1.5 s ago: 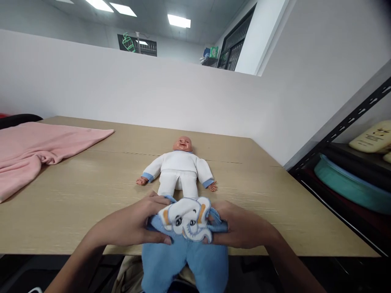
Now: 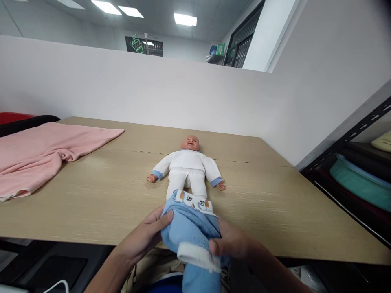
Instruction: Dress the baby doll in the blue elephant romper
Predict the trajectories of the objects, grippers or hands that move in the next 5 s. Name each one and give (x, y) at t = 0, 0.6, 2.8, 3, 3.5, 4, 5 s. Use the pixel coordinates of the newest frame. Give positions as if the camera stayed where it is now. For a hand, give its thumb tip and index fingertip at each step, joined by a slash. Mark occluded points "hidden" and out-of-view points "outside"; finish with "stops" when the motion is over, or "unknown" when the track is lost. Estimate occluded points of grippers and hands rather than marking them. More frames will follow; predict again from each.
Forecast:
blue elephant romper: (192, 232) (186, 225) (183, 225) (185, 219) (188, 202) (194, 207) (204, 210)
left hand: (175, 213)/(187, 205) (175, 212)/(175, 198) (167, 215)/(167, 201) (168, 207)/(172, 199) (169, 203)/(170, 195) (177, 190)/(178, 179) (204, 212)/(208, 198)
right hand: (215, 258)/(180, 230) (183, 219)/(179, 213) (180, 221)/(175, 206) (184, 213)/(178, 205) (191, 207)/(190, 200) (206, 204)/(197, 196) (216, 215)/(212, 194)

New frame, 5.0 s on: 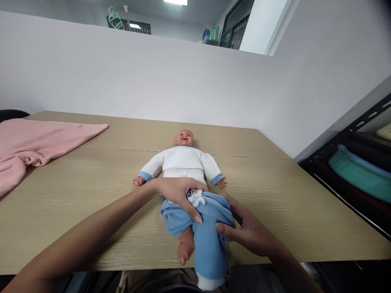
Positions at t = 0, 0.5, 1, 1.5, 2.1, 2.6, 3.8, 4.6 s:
blue elephant romper: (202, 220) (202, 232) (202, 219) (207, 230) (208, 237) (204, 232) (198, 207) (190, 184)
left hand: (201, 225)/(206, 205) (198, 235)/(204, 221) (199, 223)/(214, 213) (207, 235)/(205, 217) (205, 243)/(197, 221) (200, 234)/(203, 205) (199, 212)/(188, 190) (179, 164)/(181, 158)
right hand: (215, 226)/(210, 197) (217, 241)/(203, 228) (212, 241)/(206, 204) (217, 232)/(211, 216) (213, 240)/(212, 232) (211, 245)/(216, 222) (213, 179)/(216, 184) (197, 156)/(195, 159)

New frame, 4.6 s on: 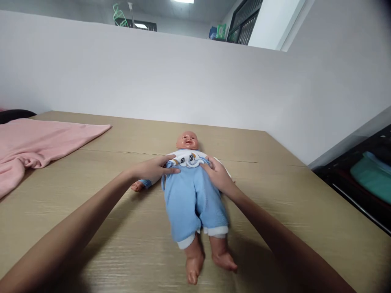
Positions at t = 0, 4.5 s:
blue elephant romper: (193, 194) (207, 195)
baby doll: (190, 172) (200, 173)
left hand: (181, 172)/(184, 164) (179, 172)/(184, 173)
right hand: (201, 162)/(199, 165) (225, 171)/(223, 173)

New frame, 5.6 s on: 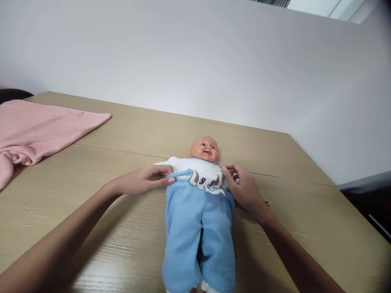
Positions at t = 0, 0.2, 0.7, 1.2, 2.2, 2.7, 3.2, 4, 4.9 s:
blue elephant romper: (202, 221) (197, 220) (187, 218) (184, 227) (192, 218) (194, 214) (196, 216) (201, 218) (202, 225)
right hand: (223, 166)/(223, 172) (197, 154)/(195, 157) (158, 169)/(155, 168) (178, 168)/(165, 165) (184, 163)/(185, 163) (192, 161)/(195, 164) (191, 165)/(195, 170) (229, 185)/(229, 178) (243, 187)/(253, 177)

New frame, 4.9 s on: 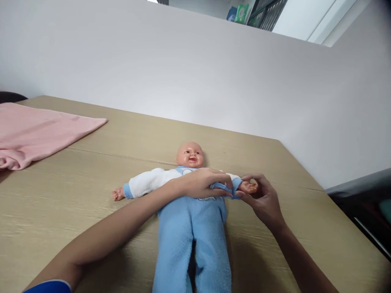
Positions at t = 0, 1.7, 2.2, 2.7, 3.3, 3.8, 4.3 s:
blue elephant romper: (193, 228) (193, 224) (189, 229) (192, 234) (193, 225) (190, 222) (193, 215)
baby doll: (192, 195) (188, 193) (187, 196) (187, 195) (187, 195) (187, 192) (194, 184)
left hand: (229, 196)/(231, 194) (208, 171)/(214, 167) (211, 177)/(213, 168) (218, 220)/(222, 199) (207, 193)/(211, 190) (187, 177)/(188, 173) (187, 172)/(191, 172)
right hand: (234, 190)/(244, 181) (213, 184)/(212, 171) (230, 198)/(226, 182) (215, 188)/(213, 191) (222, 195)/(220, 188) (219, 179)/(210, 177) (211, 163)/(211, 158)

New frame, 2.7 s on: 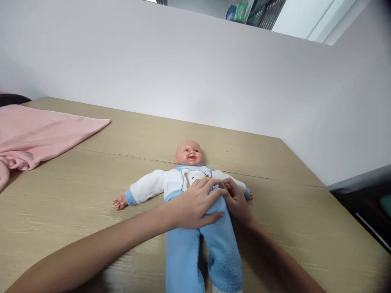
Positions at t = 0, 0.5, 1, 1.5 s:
blue elephant romper: (200, 230) (201, 220) (198, 218) (201, 211)
baby doll: (195, 194) (195, 194) (195, 189) (202, 182)
left hand: (225, 216)/(228, 197) (214, 190)/(217, 188) (193, 175)/(194, 171) (193, 170)/(197, 170)
right hand: (220, 186)/(218, 188) (227, 193)/(225, 186) (224, 177)/(215, 176) (216, 161)/(217, 156)

